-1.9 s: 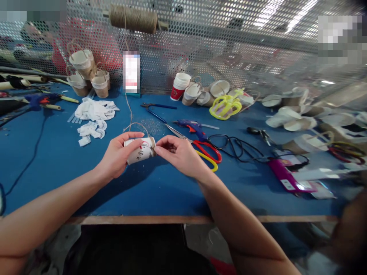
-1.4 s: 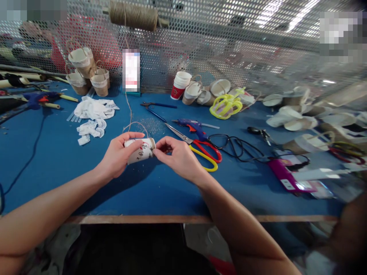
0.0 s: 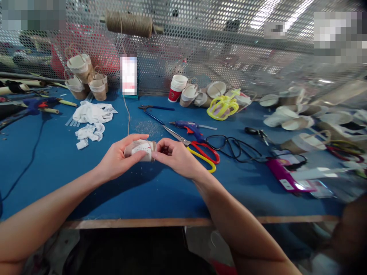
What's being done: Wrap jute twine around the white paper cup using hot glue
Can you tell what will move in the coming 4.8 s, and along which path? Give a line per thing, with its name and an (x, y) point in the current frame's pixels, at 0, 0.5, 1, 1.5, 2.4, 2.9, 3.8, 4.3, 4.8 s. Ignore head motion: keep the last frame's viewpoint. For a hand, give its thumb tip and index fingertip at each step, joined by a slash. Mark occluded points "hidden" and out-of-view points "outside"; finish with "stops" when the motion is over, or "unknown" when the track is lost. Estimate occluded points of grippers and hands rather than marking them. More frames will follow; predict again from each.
blue hot glue gun: (190, 128) (190, 128) (191, 127) (184, 128) (180, 136) (177, 147) (176, 148) (176, 149) (176, 151)
left hand: (145, 153)/(149, 139) (144, 149)/(145, 146) (144, 152)/(147, 147) (143, 151)/(144, 147) (142, 148)/(145, 148) (139, 147)/(142, 145) stops
right hand: (152, 154)/(158, 154) (189, 120)/(187, 124) (188, 131)/(190, 131) (175, 139)/(173, 143) (170, 147)/(173, 148) (169, 156)/(177, 162) (171, 158)/(178, 163) (172, 159)/(173, 164) (172, 159)/(175, 165)

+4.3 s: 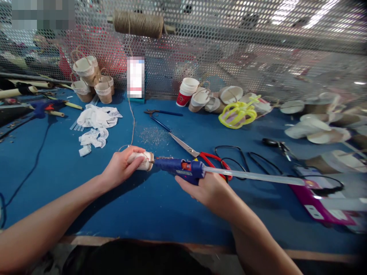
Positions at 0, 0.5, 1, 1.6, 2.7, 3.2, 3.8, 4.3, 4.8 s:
blue hot glue gun: (182, 167) (182, 168) (182, 167) (180, 160) (181, 160) (180, 168) (180, 171) (180, 170) (181, 166)
right hand: (178, 175)/(179, 181) (178, 175)/(180, 181) (178, 174)/(181, 180) (177, 168)/(179, 172) (175, 168)/(180, 177) (179, 174)/(179, 180) (181, 177)/(178, 180) (181, 176)/(178, 179) (181, 172)/(179, 177)

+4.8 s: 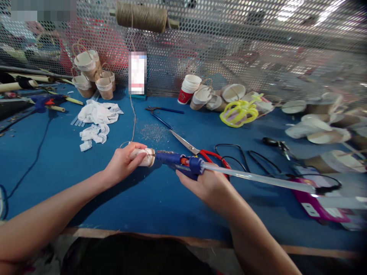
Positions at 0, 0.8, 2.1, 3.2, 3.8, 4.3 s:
white paper cup: (143, 156) (144, 157) (142, 155) (150, 170) (150, 172) (150, 176)
blue hot glue gun: (182, 163) (182, 156) (190, 158) (199, 137) stops
jute twine strand: (135, 119) (135, 119) (135, 119) (132, 130) (140, 134) (140, 139)
left hand: (144, 153)/(146, 150) (145, 157)/(147, 151) (143, 153)/(144, 149) (153, 177)/(160, 170) (152, 168)/(154, 155) (153, 173)/(157, 161)
right hand: (181, 169)/(179, 173) (176, 165)/(186, 172) (181, 167)/(192, 177) (150, 153)/(151, 155) (169, 144)/(172, 136) (164, 146)/(163, 144)

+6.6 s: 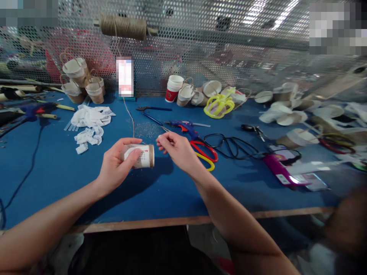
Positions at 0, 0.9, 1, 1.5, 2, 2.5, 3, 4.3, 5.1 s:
blue hot glue gun: (186, 128) (186, 128) (186, 128) (186, 128) (186, 128) (186, 128) (186, 128) (179, 141) (176, 147)
left hand: (140, 150)/(139, 144) (135, 137)/(138, 134) (137, 139)/(140, 136) (141, 150)/(144, 141) (144, 156)/(146, 139) (146, 158)/(149, 144) (144, 157)/(147, 150) (141, 152)/(142, 146) (142, 152)/(143, 146)
right hand: (157, 137)/(157, 143) (148, 160)/(154, 162) (148, 163)/(153, 163) (154, 147)/(155, 150) (153, 149)/(156, 155) (156, 141)/(144, 145) (172, 127)/(165, 128) (171, 152)/(176, 156) (172, 157)/(181, 163)

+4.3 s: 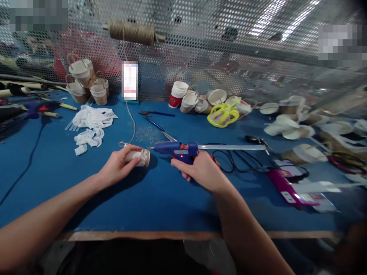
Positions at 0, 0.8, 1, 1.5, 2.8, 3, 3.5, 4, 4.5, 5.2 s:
blue hot glue gun: (179, 150) (176, 157) (177, 158) (177, 162) stops
right hand: (171, 160)/(176, 165) (172, 166)/(181, 172) (173, 167)/(183, 173) (174, 170)/(182, 175) (174, 167)/(178, 171) (176, 169)/(179, 173) (175, 168)/(177, 172) (176, 170)/(177, 172) (176, 170)/(177, 173) (176, 170)/(179, 175)

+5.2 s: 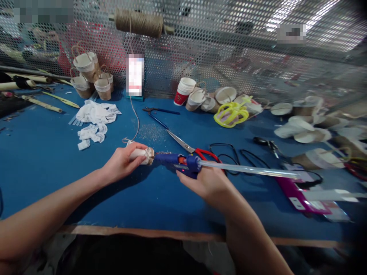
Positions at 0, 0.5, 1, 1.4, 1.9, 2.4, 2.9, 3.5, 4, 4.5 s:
right hand: (179, 169)/(182, 175) (178, 163)/(184, 172) (177, 163)/(184, 171) (177, 164)/(187, 173) (176, 163)/(185, 172) (178, 167)/(188, 174) (176, 164)/(186, 172) (176, 162)/(184, 171) (177, 168)/(185, 174) (178, 168)/(186, 174)

